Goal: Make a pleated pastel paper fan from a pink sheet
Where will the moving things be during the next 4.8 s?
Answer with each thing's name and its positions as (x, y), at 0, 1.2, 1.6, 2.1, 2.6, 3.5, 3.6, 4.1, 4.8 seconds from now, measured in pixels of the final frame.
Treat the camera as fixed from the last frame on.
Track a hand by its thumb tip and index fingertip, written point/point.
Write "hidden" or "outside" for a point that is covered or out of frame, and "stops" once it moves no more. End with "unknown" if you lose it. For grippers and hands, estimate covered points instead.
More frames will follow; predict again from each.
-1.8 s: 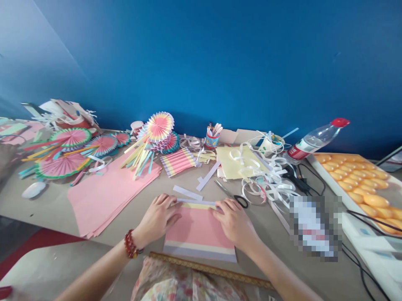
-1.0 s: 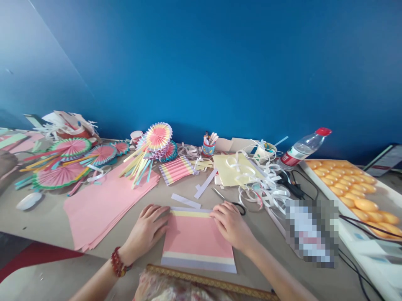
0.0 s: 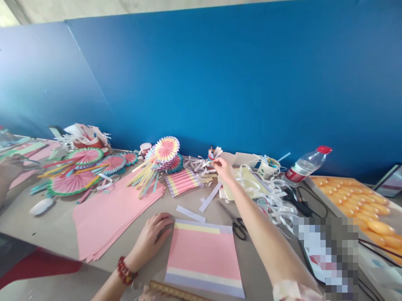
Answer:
pink sheet with lavender borders: (204, 255) (204, 255) (204, 255) (204, 255) (204, 255) (212, 238) (209, 230) (204, 215) (205, 212)
long yellow paper strip: (210, 162) (199, 248) (200, 239) (206, 210) (207, 209) (207, 209) hidden hidden hidden
white tape backing strip: (204, 278) (204, 278) (204, 278) (204, 278) (204, 278) (233, 264) (229, 251) (223, 225) hidden
left hand: (169, 228)/(174, 222) (180, 239)/(179, 242) (176, 239)/(178, 237) (166, 255)/(166, 248) (168, 269)/(170, 266) (178, 244)/(177, 234) (176, 237)/(175, 228) (181, 224)/(180, 214) (184, 227)/(185, 212)
right hand: (213, 164)/(212, 165) (216, 255)/(216, 259) (217, 243)/(216, 248) (221, 215)/(215, 209) (200, 271)/(192, 254) (187, 253)/(185, 250) (186, 249)/(184, 244) (189, 227)/(186, 226) (192, 225)/(190, 227)

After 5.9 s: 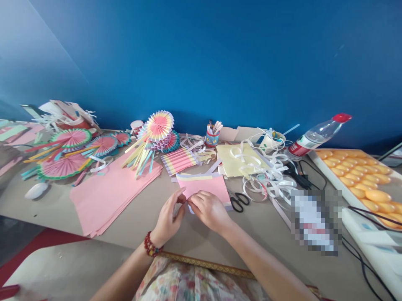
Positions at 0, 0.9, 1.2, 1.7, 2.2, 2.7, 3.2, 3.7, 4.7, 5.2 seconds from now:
right hand: (191, 202)/(191, 206) (192, 202)/(190, 207) (192, 204)/(190, 206) (192, 202)/(190, 207) (189, 207)/(188, 206) (191, 204)/(189, 207) (192, 204)/(190, 207) (191, 205)/(189, 206) (194, 205)/(193, 209) (201, 200)/(201, 203)

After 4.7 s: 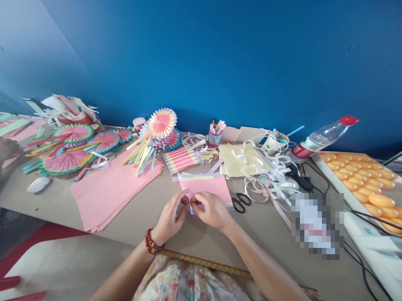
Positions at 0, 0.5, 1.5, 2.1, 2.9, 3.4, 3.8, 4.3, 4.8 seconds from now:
pink sheet with lavender borders: (205, 191) (207, 192) (198, 207) stops
long yellow paper strip: hidden hidden (200, 178) (200, 178) (197, 175) (189, 188) (195, 204) (193, 213) (189, 217)
white tape backing strip: hidden (197, 201) (269, 163) hidden hidden hidden hidden hidden hidden
left hand: (185, 207)/(189, 191) (180, 206)/(183, 192) (166, 224)/(169, 210) (167, 217)/(173, 211) (169, 219)/(176, 216) (169, 206)/(174, 195) (179, 199)/(179, 202) (175, 209)/(172, 213) (174, 211)/(170, 215)
right hand: (195, 204)/(194, 208) (202, 199)/(202, 202) (284, 163)/(285, 165) (244, 161)/(239, 163) (210, 176)/(209, 176) (210, 188)/(209, 190) (212, 204)/(211, 206) (212, 211)/(213, 215) (208, 215)/(210, 218)

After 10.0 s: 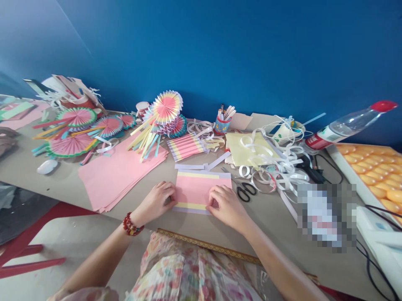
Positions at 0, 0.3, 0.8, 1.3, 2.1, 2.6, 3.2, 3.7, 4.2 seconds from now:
pink sheet with lavender borders: (202, 191) (202, 191) (204, 192) (205, 194) (208, 195) (206, 199) (206, 206) stops
long yellow paper strip: (192, 206) (194, 207) (201, 207) (205, 210) (206, 213) (202, 215) (197, 222) stops
left hand: (178, 199)/(174, 202) (177, 198)/(173, 201) (173, 203)/(182, 205) (168, 205)/(178, 207) (176, 189)/(182, 190) (194, 175)/(201, 169) (197, 194)/(203, 186) (193, 193)/(201, 186) (190, 185)/(198, 185)
right hand: (211, 204)/(212, 206) (220, 205)/(214, 207) (227, 206)/(216, 213) (233, 207)/(224, 212) (238, 204)/(227, 205) (230, 217)/(221, 210) (232, 172)/(225, 168) (251, 138)/(246, 138) (258, 164)/(257, 163)

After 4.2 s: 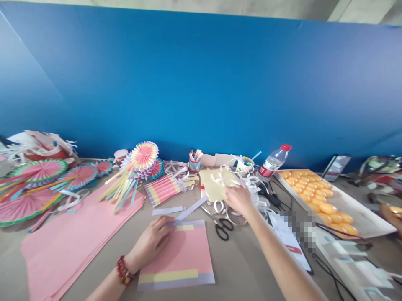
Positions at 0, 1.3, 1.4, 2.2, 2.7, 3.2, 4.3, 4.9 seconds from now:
short yellow paper strip: hidden (226, 188) (227, 189) (202, 244) (201, 268) (204, 251) (197, 244) (197, 244)
left hand: (169, 233)/(177, 231) (169, 233)/(176, 232) (169, 233)/(177, 231) (193, 250)/(195, 239) (197, 270)/(195, 277) (186, 258)/(194, 242) (185, 271)/(193, 253) (185, 271)/(195, 246)
right hand: (229, 198)/(228, 196) (232, 187)/(230, 174) (233, 187)/(232, 173) (209, 240)/(207, 235) (209, 265)/(206, 263) (214, 250)/(212, 252) (206, 242)/(205, 244) (206, 242)/(205, 244)

